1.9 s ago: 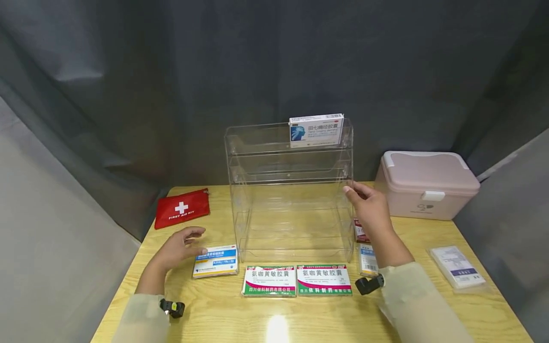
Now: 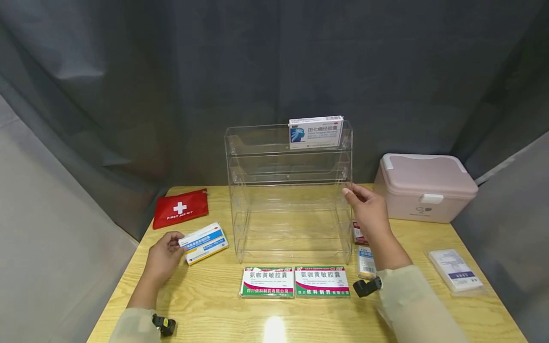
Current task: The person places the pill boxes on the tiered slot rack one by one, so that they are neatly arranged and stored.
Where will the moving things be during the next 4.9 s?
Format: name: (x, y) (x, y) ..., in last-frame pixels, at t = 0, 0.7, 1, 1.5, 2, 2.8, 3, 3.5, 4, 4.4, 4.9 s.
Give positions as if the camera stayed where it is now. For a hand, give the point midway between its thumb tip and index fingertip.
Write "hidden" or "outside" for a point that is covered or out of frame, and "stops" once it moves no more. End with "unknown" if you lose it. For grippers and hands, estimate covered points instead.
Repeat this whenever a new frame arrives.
white, blue and yellow pill box: (204, 243) (193, 186) (216, 144) (247, 116) (259, 119) (259, 134) stops
left hand: (195, 240) (180, 190) (199, 147) (232, 114) (245, 114) (246, 126) (245, 127) (242, 123) (237, 178) (246, 183) (246, 184)

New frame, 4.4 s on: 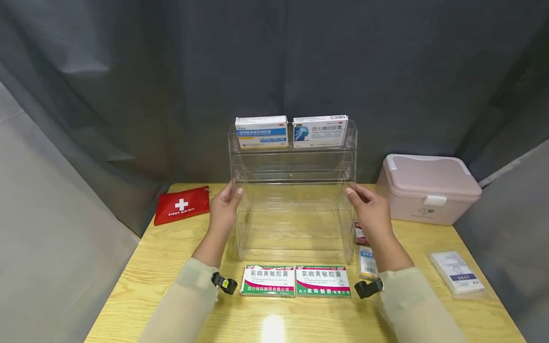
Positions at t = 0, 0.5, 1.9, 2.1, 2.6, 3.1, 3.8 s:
red and orange pill box: (360, 235) (360, 235) (379, 232) (383, 234) (395, 215) (342, 183) (269, 159)
right hand: (355, 185) (365, 188) (394, 231) (402, 229) (422, 206) (378, 175) (301, 150)

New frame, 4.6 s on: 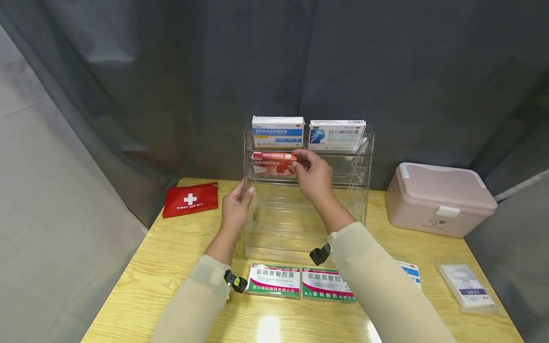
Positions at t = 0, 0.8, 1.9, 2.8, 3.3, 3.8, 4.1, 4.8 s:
white, blue and yellow pill box: (410, 273) (410, 273) (398, 277) (399, 268) (412, 233) (365, 175) (346, 153) (331, 163)
right hand: (301, 158) (378, 223) (413, 275) (423, 261) (442, 232) (401, 172) (380, 149) (361, 154)

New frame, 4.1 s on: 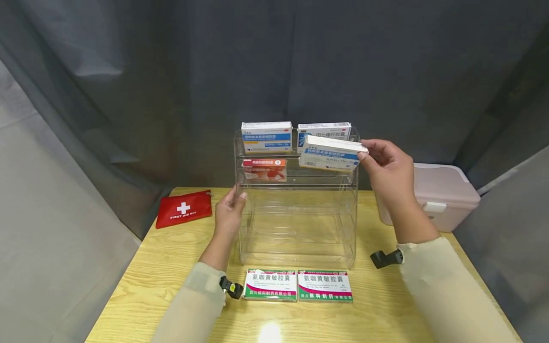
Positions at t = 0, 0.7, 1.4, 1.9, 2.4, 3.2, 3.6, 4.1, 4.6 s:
white, blue and yellow pill box: (332, 154) (320, 165) stops
right hand: (365, 149) (348, 155) (346, 161) (353, 196) (343, 280) (355, 290) (356, 287) (356, 291) (362, 281)

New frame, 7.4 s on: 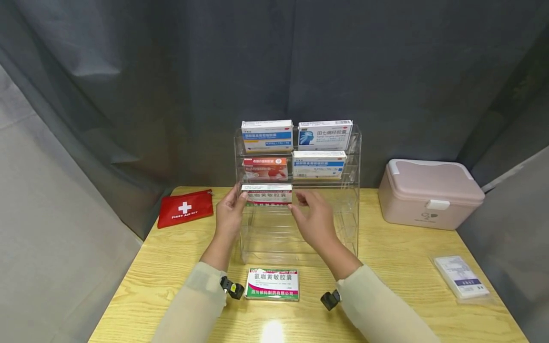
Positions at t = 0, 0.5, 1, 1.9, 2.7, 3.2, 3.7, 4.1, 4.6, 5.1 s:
white, green and magenta pill box: (273, 284) (273, 284) (278, 287) (307, 296) (309, 301) (324, 239) (331, 184) (330, 185) (326, 192) (323, 195)
right hand: (299, 198) (297, 270) (309, 299) (332, 290) (333, 288) (354, 228) (364, 180) (362, 181) (357, 188) (354, 191)

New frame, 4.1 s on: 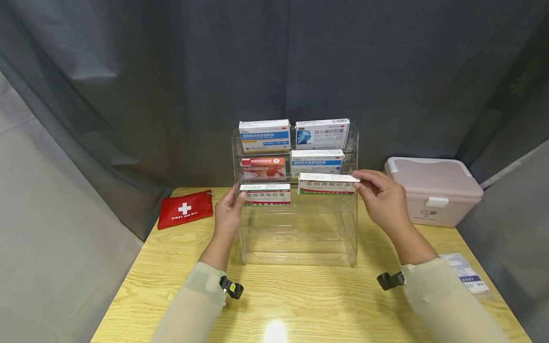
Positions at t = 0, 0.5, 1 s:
white, green and magenta pill box: (328, 184) (324, 191) (321, 194)
right hand: (360, 179) (355, 186) (352, 190)

